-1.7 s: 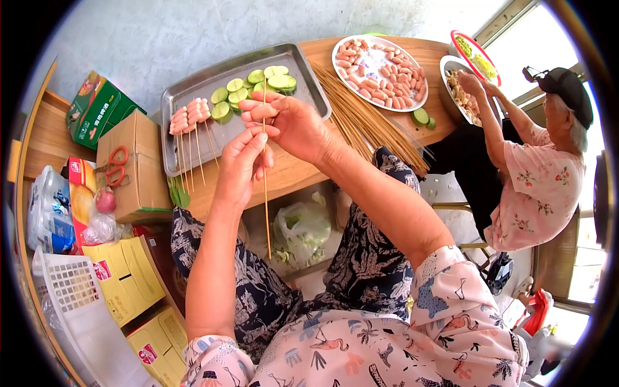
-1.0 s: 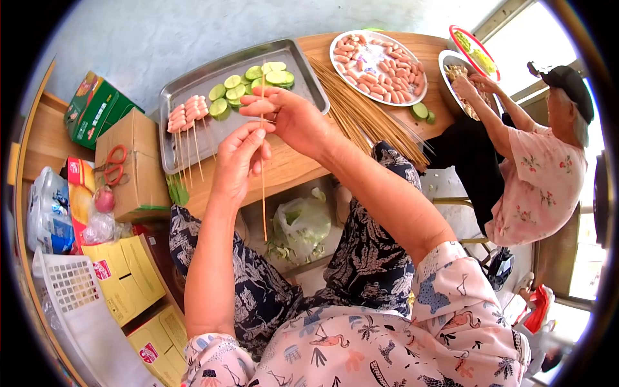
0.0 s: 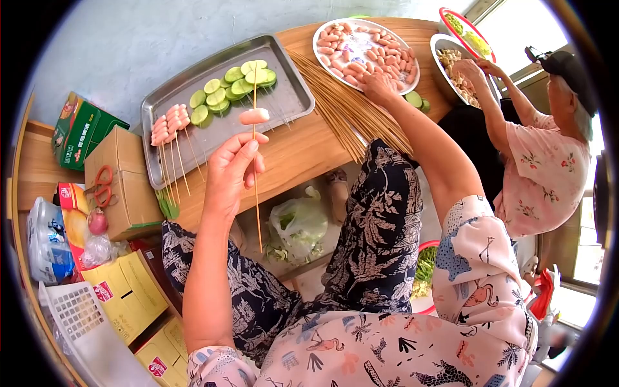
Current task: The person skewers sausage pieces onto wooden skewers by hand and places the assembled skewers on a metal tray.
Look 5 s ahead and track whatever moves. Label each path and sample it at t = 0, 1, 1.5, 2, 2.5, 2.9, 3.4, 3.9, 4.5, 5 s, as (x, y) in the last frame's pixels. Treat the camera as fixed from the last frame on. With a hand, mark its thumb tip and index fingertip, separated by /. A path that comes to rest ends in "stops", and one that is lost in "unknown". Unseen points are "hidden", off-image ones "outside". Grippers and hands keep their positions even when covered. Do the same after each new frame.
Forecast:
wooden skewer: (254, 158) (250, 173) (257, 172) (258, 175) (257, 175) (257, 177) (255, 176) (252, 176) (248, 176) (247, 173)
small pink sausage: (253, 117) (250, 126) (261, 128) (264, 131) (263, 131) (262, 131) (259, 129) (256, 128) (245, 125) (244, 127)
small pink sausage: hidden (274, 79) (269, 71) (270, 71) (270, 72) (271, 73) (266, 78) (258, 91) (247, 107) (244, 109)
left hand: (255, 141)/(265, 141) (249, 152)/(261, 152) (257, 155)/(269, 156) stops
right hand: (353, 78)/(355, 70) (295, 73)/(287, 69) (287, 63)/(274, 60) unknown

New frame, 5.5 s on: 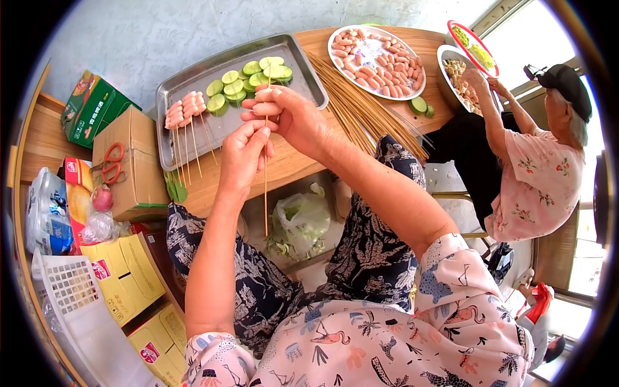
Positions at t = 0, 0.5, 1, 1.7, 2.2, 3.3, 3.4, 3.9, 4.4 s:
wooden skewer: (266, 152) (263, 145) (274, 139) (270, 149) (267, 160) (269, 162) (269, 162) hidden hidden
small pink sausage: (267, 109) (265, 109) (276, 108) (272, 110) (273, 119) (278, 123) (277, 124) hidden hidden
small pink sausage: (268, 95) (267, 97) (278, 95) (272, 98) (275, 105) (282, 111) (281, 111) hidden hidden
small pink sausage: hidden hidden (361, 73) (318, 61) (295, 69) (289, 70) (289, 70) (284, 77) (276, 90)
left hand: (266, 128)/(276, 129) (265, 130)/(273, 131) (276, 126)/(284, 128) (271, 132)/(281, 132) (269, 139)/(279, 140) (275, 141)/(283, 146) (275, 141)/(283, 146) unknown
right hand: (277, 89)/(260, 93) (349, 75)/(346, 75) (359, 79)/(357, 77) (329, 56)/(318, 55) (307, 68)/(296, 62) (292, 67)/(288, 60) (292, 68)/(287, 61) (288, 71)/(286, 63) (280, 84)/(279, 73)

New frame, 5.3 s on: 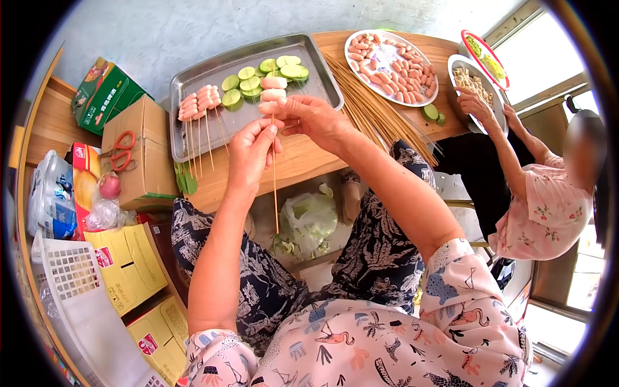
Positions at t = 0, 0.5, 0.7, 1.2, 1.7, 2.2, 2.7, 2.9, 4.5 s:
wooden skewer: (274, 152) (273, 152) (275, 151) (276, 152) (280, 154) (275, 149) (280, 143) (284, 141) (288, 153)
small pink sausage: (271, 107) (271, 109) (276, 111) (277, 113) (284, 117) (277, 113) (282, 110) (287, 111) (297, 120)
small pink sausage: (274, 96) (273, 96) (277, 96) (276, 99) (286, 104) (278, 100) (284, 97) (289, 98) (301, 108)
small pink sausage: (274, 83) (273, 83) (279, 83) (279, 85) (288, 89) (279, 87) (286, 84) (292, 86) (305, 94)
small pink sausage: hidden hidden hidden hidden hidden hidden hidden (378, 79) (310, 62)
left hand: (274, 126)/(283, 126) (274, 126)/(282, 127) (277, 127)/(284, 127) (278, 129)/(286, 130) (284, 131)/(291, 133) (278, 129)/(286, 130) (282, 124)/(290, 126) (287, 125)/(295, 128) (295, 135)/(302, 137)
right hand: (281, 99)/(267, 104) (276, 104)/(266, 110) (284, 95)/(269, 95) (285, 96)/(270, 96) (293, 81)/(279, 91) (317, 69)/(304, 75) (386, 85)/(385, 79) (382, 84)/(378, 76) (319, 60)/(316, 58)

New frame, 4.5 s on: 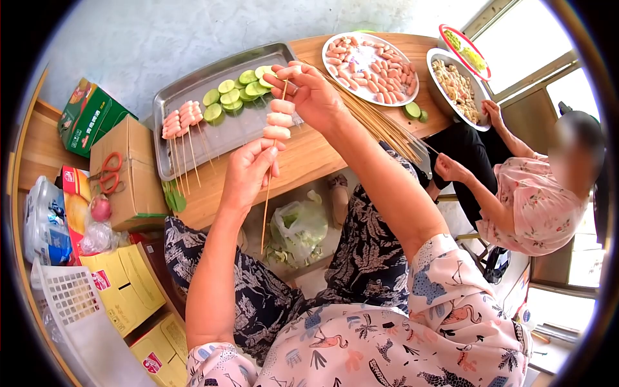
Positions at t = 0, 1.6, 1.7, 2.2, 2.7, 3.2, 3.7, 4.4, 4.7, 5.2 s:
small pink sausage: (277, 133) hidden (276, 134) (274, 134) (272, 134) hidden hidden hidden (260, 125) (266, 128)
small pink sausage: (280, 120) hidden (279, 121) (276, 120) (274, 120) hidden hidden hidden (260, 112) (266, 116)
small pink sausage: (282, 106) hidden (282, 109) (278, 108) (277, 107) hidden hidden hidden (261, 99) (267, 102)
small pink sausage: (285, 73) (284, 76) (284, 76) (280, 80) (278, 83) (276, 83) (274, 87) (270, 88) (261, 85) (268, 89)
right hand: (295, 71)/(291, 68) (295, 72)/(287, 71) (295, 71)/(286, 70) (292, 75)/(272, 75) (291, 77)/(268, 78) (290, 78)/(272, 73) (286, 80)/(268, 81) (283, 84)/(261, 85) (277, 85)/(260, 92) (265, 97)/(253, 103)

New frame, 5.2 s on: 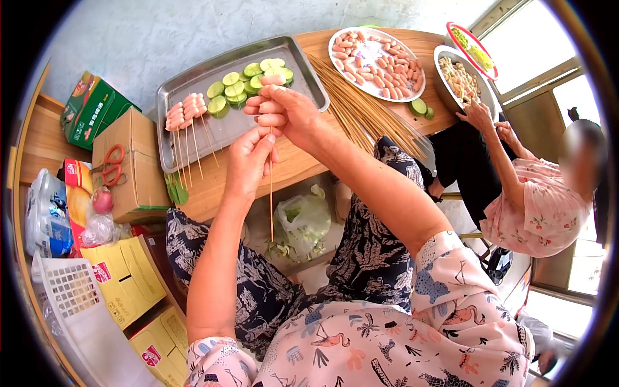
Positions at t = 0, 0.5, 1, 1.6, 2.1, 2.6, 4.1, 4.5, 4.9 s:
wooden skewer: (270, 156) (263, 153) (250, 154) (211, 153) (186, 153) (157, 155) hidden (206, 152) (206, 152)
small pink sausage: (271, 120) (260, 116) (253, 121) (225, 104) (216, 104) (200, 110) stops
small pink sausage: (271, 107) (261, 102) (253, 112) (221, 94) (211, 97) (198, 105) stops
small pink sausage: (272, 94) (261, 87) (250, 85) (215, 83) (205, 90) (197, 100) stops
small pink sausage: (273, 80) (258, 75) (248, 74) (210, 73) (200, 83) (196, 95) stops
left hand: (272, 135)/(280, 135) (264, 131)/(273, 130) (254, 129)/(263, 129) (228, 123)/(235, 120) (210, 127)/(206, 119) (198, 131)/(198, 119) (189, 120)/(207, 128) (219, 110)/(235, 116) (228, 112)/(243, 118)
right hand: (270, 89)/(257, 95) (262, 101)/(249, 110) (248, 116)/(240, 132) (246, 122)/(240, 135) (246, 158)/(240, 160) (212, 134)/(211, 140) (385, 152)/(386, 154) (379, 171)/(388, 170) (385, 171)/(391, 171)

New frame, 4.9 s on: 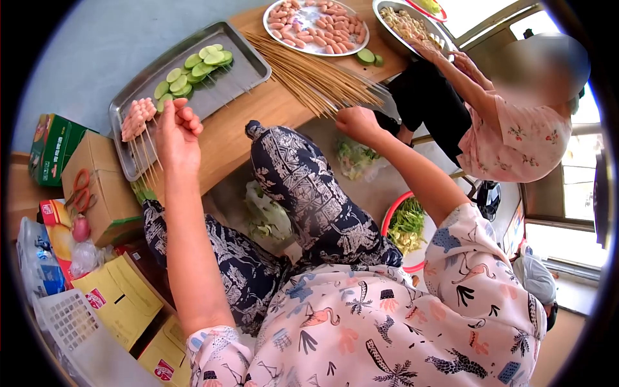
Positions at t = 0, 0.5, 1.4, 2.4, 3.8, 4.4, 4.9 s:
wooden skewer: (305, 93) (259, 118) (188, 120) (207, 128) (216, 128) hidden hidden
small pink sausage: hidden hidden (282, 40) (216, 55) (214, 39) stops
left hand: (168, 100)/(183, 102) (215, 96)/(222, 92) (174, 98)/(185, 93) (202, 105)/(214, 101) (217, 106)/(229, 106) unknown
right hand: (340, 123)/(346, 122) (285, 147)/(296, 158) (283, 42)/(285, 40) (228, 47)/(219, 48) (228, 28)/(214, 32) (225, 34)/(211, 36) (225, 35)/(209, 38)

